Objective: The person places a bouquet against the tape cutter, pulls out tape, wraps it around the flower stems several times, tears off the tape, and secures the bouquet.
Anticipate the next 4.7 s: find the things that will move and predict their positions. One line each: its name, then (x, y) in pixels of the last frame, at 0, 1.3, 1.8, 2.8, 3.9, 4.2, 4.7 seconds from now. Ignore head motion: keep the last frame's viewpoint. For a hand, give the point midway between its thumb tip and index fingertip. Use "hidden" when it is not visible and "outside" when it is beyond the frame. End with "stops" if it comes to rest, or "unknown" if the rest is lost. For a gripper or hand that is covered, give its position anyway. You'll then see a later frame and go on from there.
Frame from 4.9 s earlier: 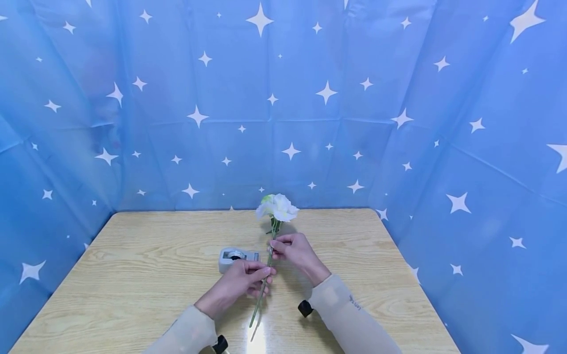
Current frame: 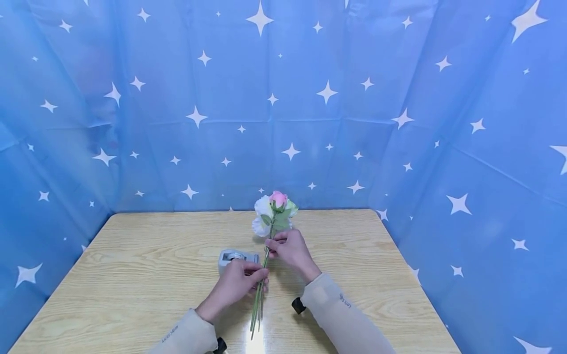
right hand: (274, 244) (272, 242) (271, 242) (269, 244) (267, 245) (267, 245) (265, 251)

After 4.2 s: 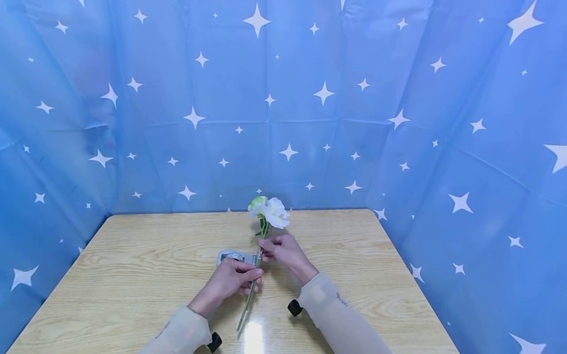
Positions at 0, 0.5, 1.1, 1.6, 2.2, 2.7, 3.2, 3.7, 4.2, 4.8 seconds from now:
bouquet of artificial flowers: (264, 236) (264, 236) (264, 240) (264, 243) (265, 245) (269, 240) (272, 230) (276, 224) (281, 224) (282, 224)
left hand: (269, 273) (271, 275) (273, 277) (273, 279) (273, 281) (276, 277) (281, 273) (285, 273) (288, 274) (290, 274)
right hand: (266, 245) (263, 252) (266, 257) (265, 259) (268, 263) (272, 256) (275, 249) (277, 244) (279, 247) (279, 249)

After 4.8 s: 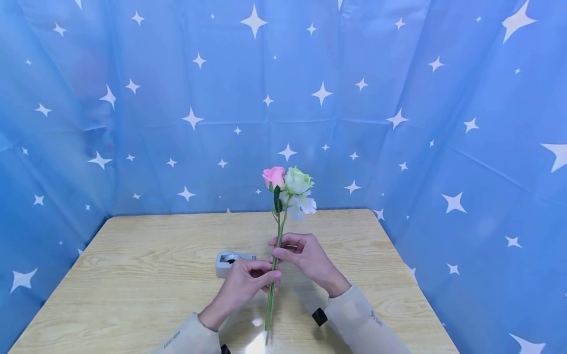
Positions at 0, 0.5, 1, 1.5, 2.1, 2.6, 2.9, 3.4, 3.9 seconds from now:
bouquet of artificial flowers: (281, 225) (282, 223) (282, 224) (282, 226) (289, 226) (291, 228) (295, 229) (301, 240) (313, 245)
left hand: (288, 275) (289, 272) (288, 271) (287, 273) (289, 274) (285, 274) (282, 273) (272, 270) (242, 263)
right hand: (278, 250) (277, 245) (277, 243) (276, 245) (282, 244) (287, 244) (291, 245) (303, 254) (316, 259)

